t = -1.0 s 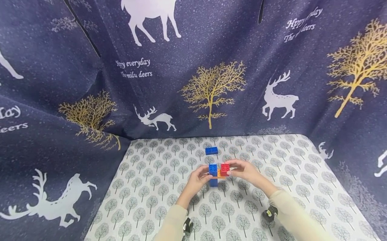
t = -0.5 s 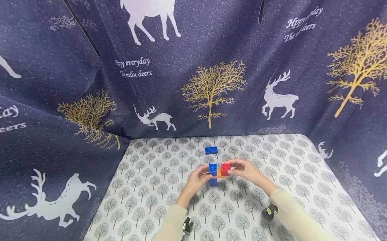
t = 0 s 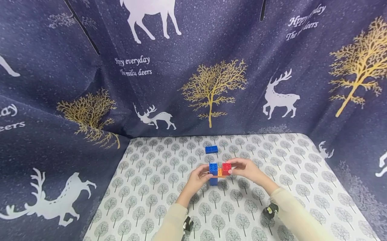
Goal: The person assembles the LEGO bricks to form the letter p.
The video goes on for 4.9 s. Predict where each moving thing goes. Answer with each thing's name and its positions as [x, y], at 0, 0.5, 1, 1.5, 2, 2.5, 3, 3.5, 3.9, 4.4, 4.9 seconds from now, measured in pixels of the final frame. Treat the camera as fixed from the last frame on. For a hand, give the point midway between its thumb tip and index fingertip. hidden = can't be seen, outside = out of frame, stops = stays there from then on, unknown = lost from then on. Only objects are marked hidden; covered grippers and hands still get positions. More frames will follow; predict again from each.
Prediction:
right hand: [227, 168] [226, 168] [226, 168] [224, 157] [221, 145] [219, 144] [217, 146] [215, 149] [215, 151] [214, 153] [216, 150]

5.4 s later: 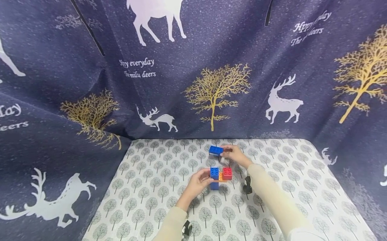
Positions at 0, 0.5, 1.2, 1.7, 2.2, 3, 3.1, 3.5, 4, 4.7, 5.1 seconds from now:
blue 2x4 LEGO brick: [216, 151] [220, 151] [222, 155] [223, 160] [220, 168] stops
right hand: [220, 151] [224, 152] [227, 156] [227, 161] [225, 168] [225, 169] [224, 169] [218, 170] [217, 170] [217, 170] [222, 169]

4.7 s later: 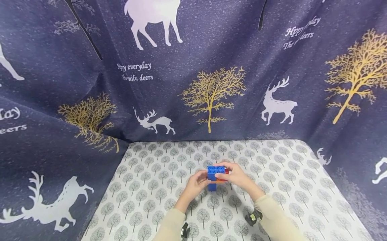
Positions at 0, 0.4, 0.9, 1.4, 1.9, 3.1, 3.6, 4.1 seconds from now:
blue 2x4 LEGO brick: [216, 170] [216, 170] [217, 170] [216, 170] [216, 171] [213, 159] [211, 162] [211, 163]
right hand: [214, 171] [219, 170] [223, 170] [229, 173] [228, 174] [224, 165] [223, 168] [222, 170]

